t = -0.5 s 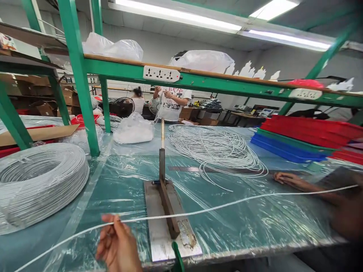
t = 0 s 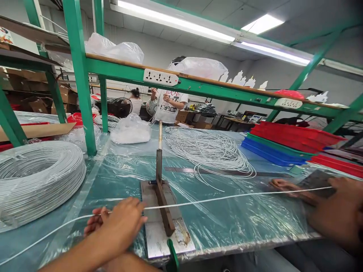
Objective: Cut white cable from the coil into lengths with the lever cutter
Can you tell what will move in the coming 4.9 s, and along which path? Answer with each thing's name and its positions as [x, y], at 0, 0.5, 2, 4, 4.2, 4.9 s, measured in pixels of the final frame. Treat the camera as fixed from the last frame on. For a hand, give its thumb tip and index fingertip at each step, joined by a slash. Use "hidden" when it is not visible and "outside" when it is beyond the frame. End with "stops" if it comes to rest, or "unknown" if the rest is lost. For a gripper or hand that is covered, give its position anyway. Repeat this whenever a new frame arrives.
cutter lever with yellowish handle: [159, 150] [159, 150] [188, 205] [184, 235] [181, 213] [171, 150]
white cable strand: [139, 209] hidden [161, 204] [156, 207] [158, 196] [157, 192]

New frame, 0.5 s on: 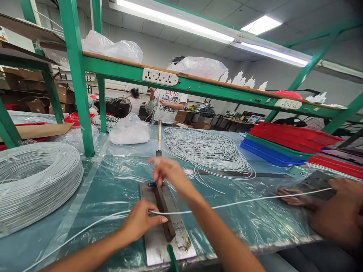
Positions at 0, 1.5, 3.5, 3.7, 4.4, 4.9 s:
cutter lever with yellowish handle: [159, 150] [189, 210] [185, 241] [181, 218] [172, 152] [159, 149]
white cable strand: hidden [161, 208] [156, 211] [158, 200] [156, 196] [143, 196]
right hand: [154, 162]/[149, 164] [207, 231]/[195, 215] [180, 271]/outside unknown

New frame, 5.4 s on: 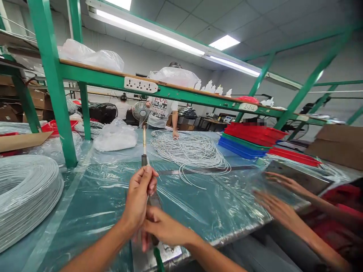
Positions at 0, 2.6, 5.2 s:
cutter lever with yellowish handle: [144, 154] [144, 154] [169, 221]
white cable strand: [147, 193] [113, 225] [147, 214]
left hand: [152, 166]/[157, 175] [71, 218]/[73, 213] [150, 212]/[144, 216]
right hand: [137, 223]/[130, 228] [113, 214]/[102, 225] [173, 253]/[177, 250]

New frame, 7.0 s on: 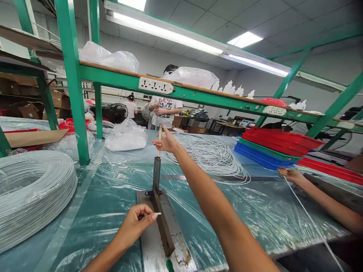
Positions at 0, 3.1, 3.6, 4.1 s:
white cable strand: [150, 216] [136, 225] [134, 228] [156, 228]
right hand: [165, 126]/[155, 135] [140, 215]/[131, 219] [99, 226]/[93, 243] [150, 159]/[150, 165]

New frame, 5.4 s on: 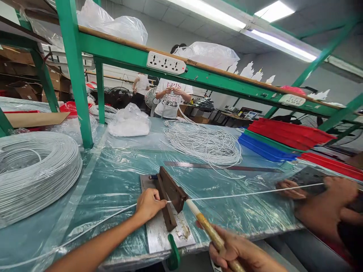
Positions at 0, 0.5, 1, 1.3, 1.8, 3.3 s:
cutter lever with yellowish handle: hidden hidden hidden [182, 148] [162, 141] [161, 143]
white cable strand: [163, 202] [164, 202] [157, 193] [157, 194] [151, 188] hidden
left hand: [165, 201]/[158, 203] [165, 201]/[158, 204] [166, 191]/[158, 197] [165, 191]/[158, 202] [156, 184]/[151, 200] unknown

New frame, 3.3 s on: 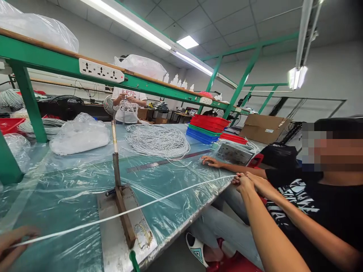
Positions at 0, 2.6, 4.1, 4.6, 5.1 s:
cutter lever with yellowish handle: [116, 153] [116, 153] hidden hidden [143, 203]
white cable strand: hidden [117, 222] [122, 217] [120, 218] [108, 214]

